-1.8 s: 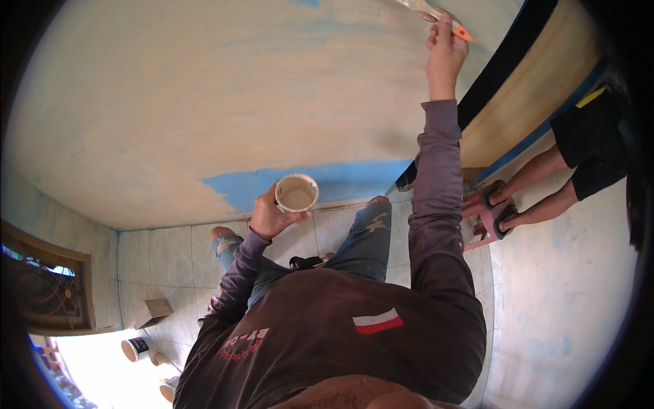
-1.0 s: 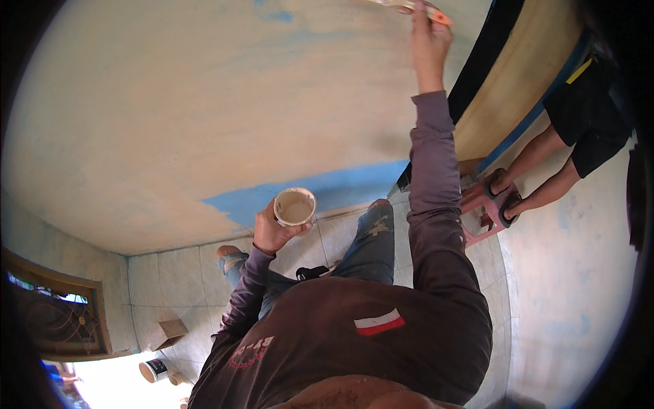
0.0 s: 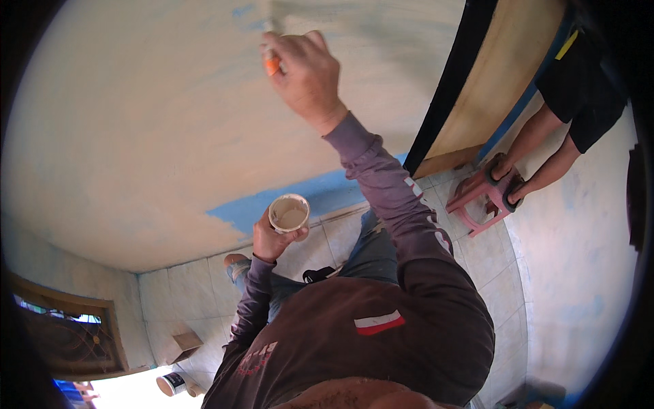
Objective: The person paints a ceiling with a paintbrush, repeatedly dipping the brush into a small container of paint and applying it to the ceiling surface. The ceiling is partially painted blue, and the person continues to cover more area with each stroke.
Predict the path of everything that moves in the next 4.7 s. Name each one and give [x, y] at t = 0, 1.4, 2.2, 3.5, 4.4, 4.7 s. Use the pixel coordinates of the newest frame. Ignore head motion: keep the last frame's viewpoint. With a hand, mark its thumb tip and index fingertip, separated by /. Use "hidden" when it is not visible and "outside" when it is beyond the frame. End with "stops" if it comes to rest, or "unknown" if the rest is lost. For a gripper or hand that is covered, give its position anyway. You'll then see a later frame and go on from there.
paintbrush with orange-tipped handle: [271, 36] [315, 39] [340, 37] [316, 195] [309, 192] [303, 202]
right hand: [271, 49]/[269, 37] [305, 55]/[307, 37] [352, 40]/[349, 35] [322, 188]/[319, 191] [308, 188]/[312, 187] [299, 199]/[304, 198]

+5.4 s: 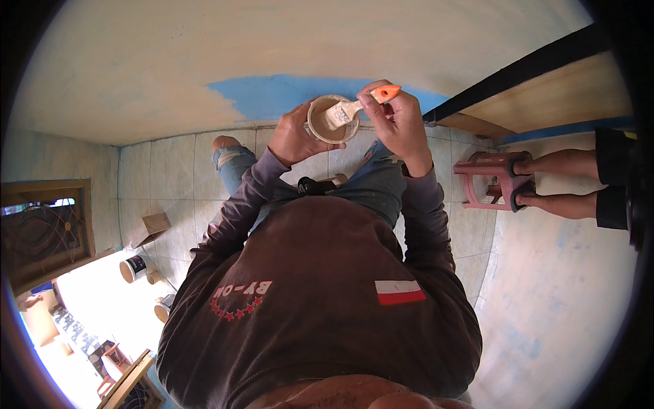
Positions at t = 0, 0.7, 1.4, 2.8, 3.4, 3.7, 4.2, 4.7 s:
paintbrush with orange-tipped handle: [358, 105] [382, 97] [404, 80] [502, 8] [485, 4] outside [513, 11] [546, 49]
small plastic paint cup: [332, 121] [331, 108] [336, 82] [340, 61] [335, 73] [321, 74] [323, 75] [328, 80]
left hand: [343, 148]/[326, 100] [344, 136]/[326, 88] [358, 113]/[330, 62] [366, 83]/[329, 39] [358, 94]/[328, 52] [342, 93]/[315, 55] [343, 95]/[318, 56] [347, 101]/[325, 62]
right hand: [361, 98]/[361, 99] [409, 86]/[396, 95] [439, 80]/[425, 85] [515, 26]/[508, 13] [506, 25]/[502, 11] outside [524, 27]/[521, 19] [553, 67]/[550, 58]

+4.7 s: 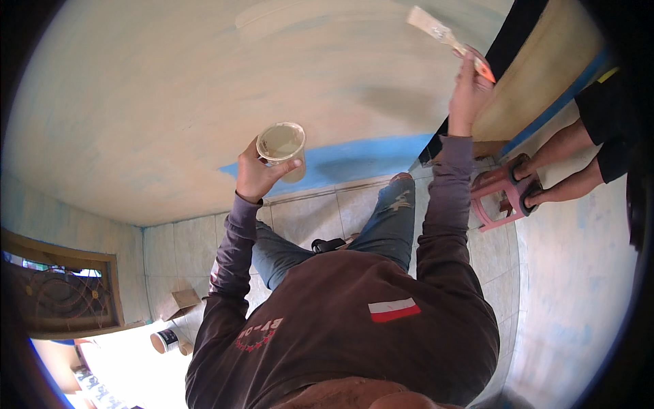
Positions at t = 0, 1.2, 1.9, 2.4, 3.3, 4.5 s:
paintbrush with orange-tipped handle: [452, 41] [475, 32] [302, 43] [347, 27] [284, 56] [339, 12]
left hand: [298, 160]/[279, 134] [300, 163]/[283, 135] [300, 167]/[280, 141] [300, 166]/[280, 140] [301, 172]/[284, 145] [305, 175]/[288, 143]
right hand: [464, 53]/[461, 46] [486, 42]/[484, 37] [319, 48]/[312, 46] [360, 33]/[358, 26] [299, 61]/[296, 55] [356, 15]/[352, 10]

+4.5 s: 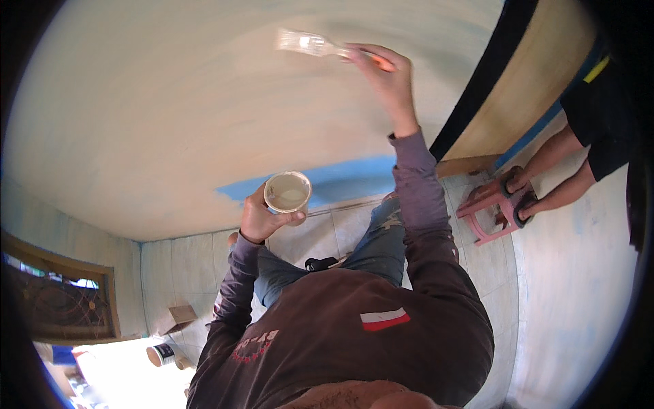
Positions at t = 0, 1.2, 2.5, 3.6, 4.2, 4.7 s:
paintbrush with orange-tipped handle: [335, 49] [415, 2] [438, 40] [416, 73] [325, 74] [334, 7]
right hand: [353, 53]/[349, 47] [426, 10]/[423, 5] [448, 47]/[447, 44] [425, 80]/[425, 73] [346, 75]/[343, 74] [345, 6]/[344, 2]

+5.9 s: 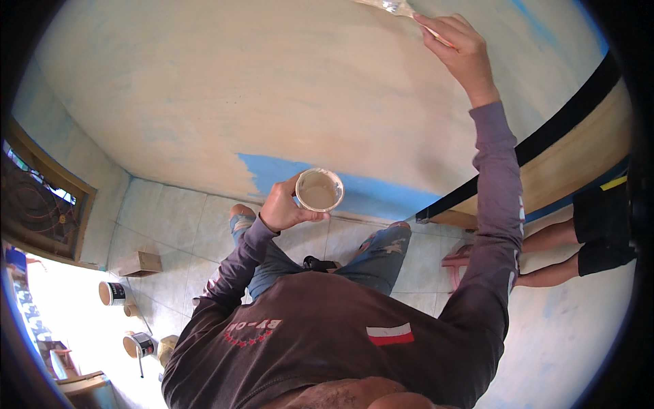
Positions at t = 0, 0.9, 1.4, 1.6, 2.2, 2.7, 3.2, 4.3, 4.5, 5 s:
paintbrush with orange-tipped handle: [409, 12] outside [466, 13] [516, 42] [381, 158] [385, 165] [340, 185] [363, 195] [364, 195] [373, 194]
right hand: [427, 32]/[419, 14] outside [485, 38]/[474, 18] [530, 68]/[524, 47] [409, 150]/[399, 154] [409, 156]/[400, 164] [337, 174]/[347, 182] [391, 176]/[380, 185] [388, 183]/[377, 191] [391, 192]/[387, 193]

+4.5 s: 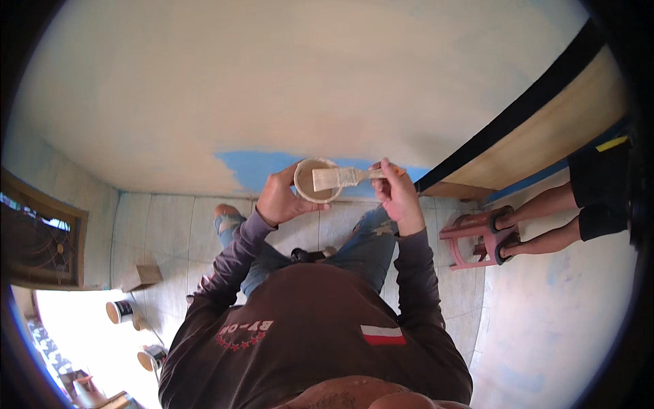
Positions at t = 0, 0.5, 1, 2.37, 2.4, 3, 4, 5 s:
paintbrush with orange-tipped handle: [359, 176] [369, 173] [376, 171] [370, 170] [370, 170] [398, 142] [552, 25] hidden
small plastic paint cup: [318, 180] [322, 179] [321, 176] [320, 172] [320, 172] [335, 169] [346, 119] [349, 133]
left hand: [329, 208]/[317, 165] [334, 208]/[322, 164] [335, 203]/[322, 157] [337, 199]/[319, 154] [337, 199]/[319, 154] [352, 191]/[331, 143] [365, 139]/[346, 99] [365, 154]/[349, 112]
right hand: [384, 160]/[372, 170] [388, 169]/[384, 170] [402, 164]/[393, 165] [394, 163]/[387, 164] [394, 163]/[387, 165] [429, 144]/[417, 142] [542, 7]/[530, 7] outside

